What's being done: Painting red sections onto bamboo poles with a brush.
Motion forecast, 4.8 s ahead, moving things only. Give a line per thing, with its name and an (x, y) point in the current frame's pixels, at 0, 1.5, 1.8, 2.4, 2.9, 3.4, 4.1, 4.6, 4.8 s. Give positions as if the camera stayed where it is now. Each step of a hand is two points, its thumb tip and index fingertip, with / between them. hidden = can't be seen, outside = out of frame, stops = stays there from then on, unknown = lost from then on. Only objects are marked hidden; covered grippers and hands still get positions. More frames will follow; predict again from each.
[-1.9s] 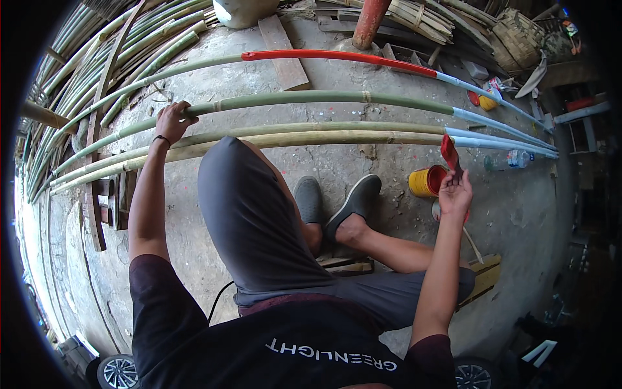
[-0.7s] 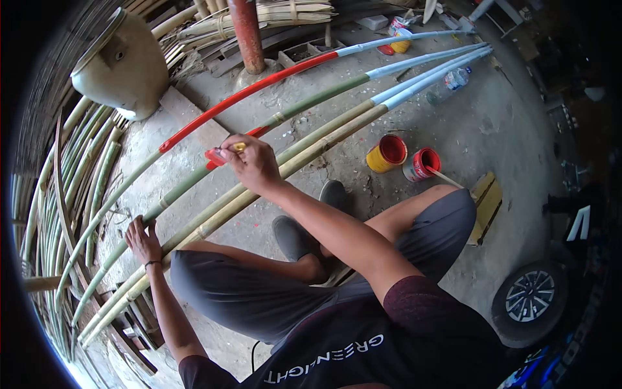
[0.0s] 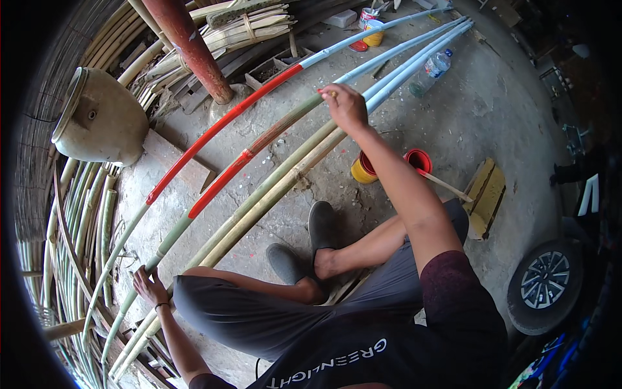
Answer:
paintbrush with yellow handle tip: (326, 92) (172, 215) (162, 216) (220, 153) (190, 199) (270, 127) (194, 208) (277, 108) (322, 92)
green bamboo pole with blue end: (219, 183) (194, 209) (196, 209) (199, 206) (198, 209) (201, 206) (195, 210) (199, 206) (199, 206)
right hand: (326, 91)/(327, 89) (160, 200)/(167, 197) (153, 213)/(157, 204) (206, 143)/(210, 138) (194, 197)/(190, 194) (276, 122)/(271, 119) (197, 205)/(196, 202) (279, 98)/(282, 96) (320, 76)/(323, 77)

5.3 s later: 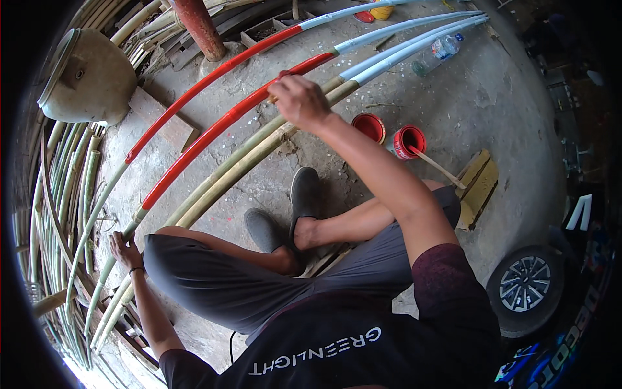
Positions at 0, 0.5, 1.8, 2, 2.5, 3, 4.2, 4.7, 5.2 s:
paintbrush with yellow handle tip: (277, 88) (328, 50) (351, 54) (353, 60) (342, 48) (341, 35) (338, 41) (329, 45) (340, 45)
left hand: (129, 231)/(121, 234) (128, 231)/(119, 231) (127, 229)/(118, 227) (124, 225)/(115, 219) (121, 236)/(115, 221) stops
right hand: (276, 90)/(275, 88) (323, 42)/(323, 46) (356, 56)/(356, 50) (358, 60)/(358, 54) (346, 42)/(345, 41) (343, 24)/(344, 24) (344, 39)/(343, 34) (335, 41)/(335, 38) (345, 44)/(345, 40)

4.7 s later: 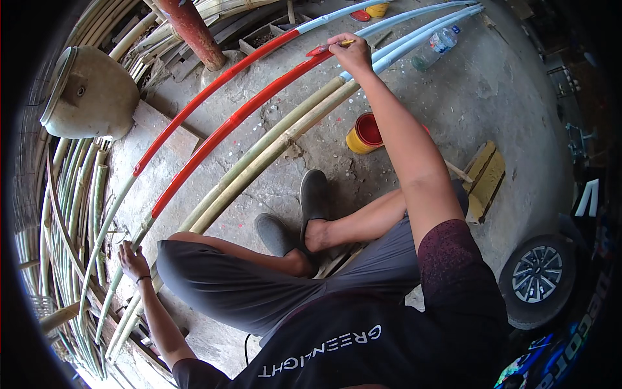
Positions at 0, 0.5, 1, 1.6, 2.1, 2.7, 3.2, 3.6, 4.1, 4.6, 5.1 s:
paintbrush with yellow handle tip: (328, 47) (338, 46) (342, 59) (339, 38) (337, 49) (337, 36) (337, 47) (334, 34) (331, 38) (309, 58) (314, 56)
green bamboo pole with blue end: (184, 175) (183, 170) (181, 167) (182, 164) (181, 164) (182, 163) (182, 163) (185, 157) (182, 159) (180, 164) (185, 165)
left hand: (137, 248)/(127, 239) (135, 246)/(127, 236) (131, 240)/(126, 228) (133, 238)/(122, 224) (136, 238)/(126, 225) (137, 237)/(126, 225) (135, 236)/(127, 227) (135, 237)/(127, 229) (135, 238)/(128, 235) (135, 236)/(129, 231) (134, 229)/(127, 225)
right hand: (333, 42)/(332, 40) (343, 45)/(343, 41) (346, 56)/(345, 53) (343, 31)/(344, 32) (341, 46)/(340, 42) (342, 26)/(343, 27) (341, 44)/(340, 40) (342, 27)/(342, 26) (336, 35)/(334, 31) (309, 58)/(305, 58) (311, 55)/(308, 53)

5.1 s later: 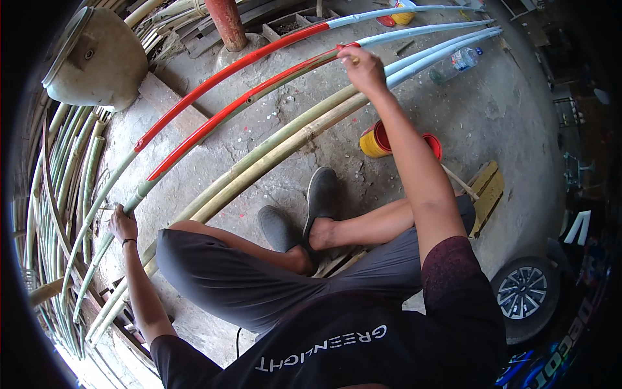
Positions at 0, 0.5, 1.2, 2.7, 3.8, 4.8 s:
paintbrush with yellow handle tip: (347, 53) (348, 54) (293, 87) (402, 127) (408, 132) (334, 71)
right hand: (344, 53)/(341, 49) (340, 52)/(338, 50) (298, 81)/(300, 77) (407, 115)/(410, 115) (416, 121)/(416, 124) (358, 66)/(357, 66)

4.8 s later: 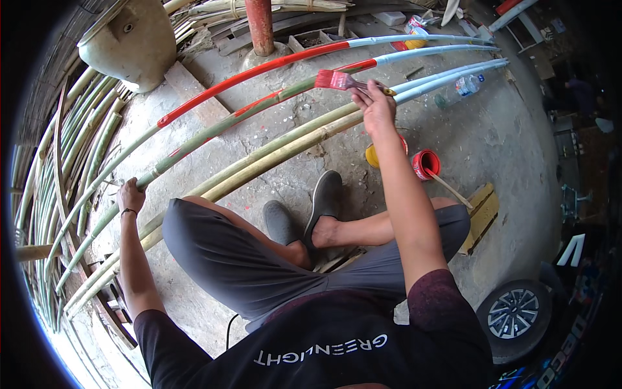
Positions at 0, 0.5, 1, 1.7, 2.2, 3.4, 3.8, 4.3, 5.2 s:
paintbrush with yellow handle tip: (351, 84) (264, 115) (323, 83) (302, 89) (369, 72) (368, 65) (346, 79) (371, 72) (363, 71)
right hand: (372, 81)/(371, 81) (268, 113)/(269, 110) (320, 84)/(322, 82) (301, 82)/(304, 81) (370, 65)/(371, 64) (370, 59)/(372, 60) (345, 78)/(346, 78) (368, 70)/(369, 69) (373, 62)/(371, 63)

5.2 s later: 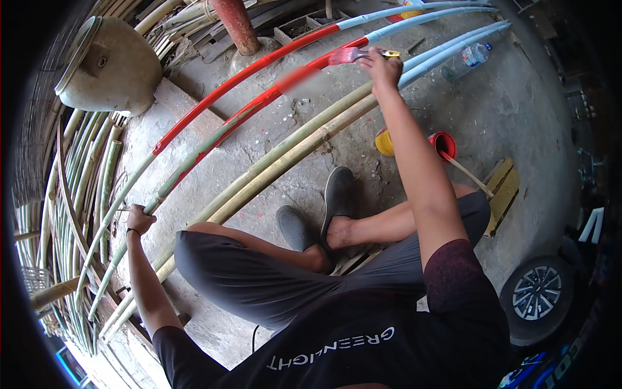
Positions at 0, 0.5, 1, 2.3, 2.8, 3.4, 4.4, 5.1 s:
paintbrush with yellow handle tip: (359, 55) (208, 154) (194, 164) (201, 147) (188, 172) (243, 128) (316, 84) (187, 171)
green bamboo pole with blue end: (201, 152) (201, 153) (197, 156) (203, 154) (205, 152) (208, 158) (209, 161) (208, 167)
right hand: (367, 44)/(366, 45) (218, 151)/(218, 146) (193, 161)/(191, 157) (199, 131)/(201, 127) (195, 176)/(191, 172) (243, 124)/(245, 121) (313, 73)/(314, 70) (179, 154)/(184, 154)

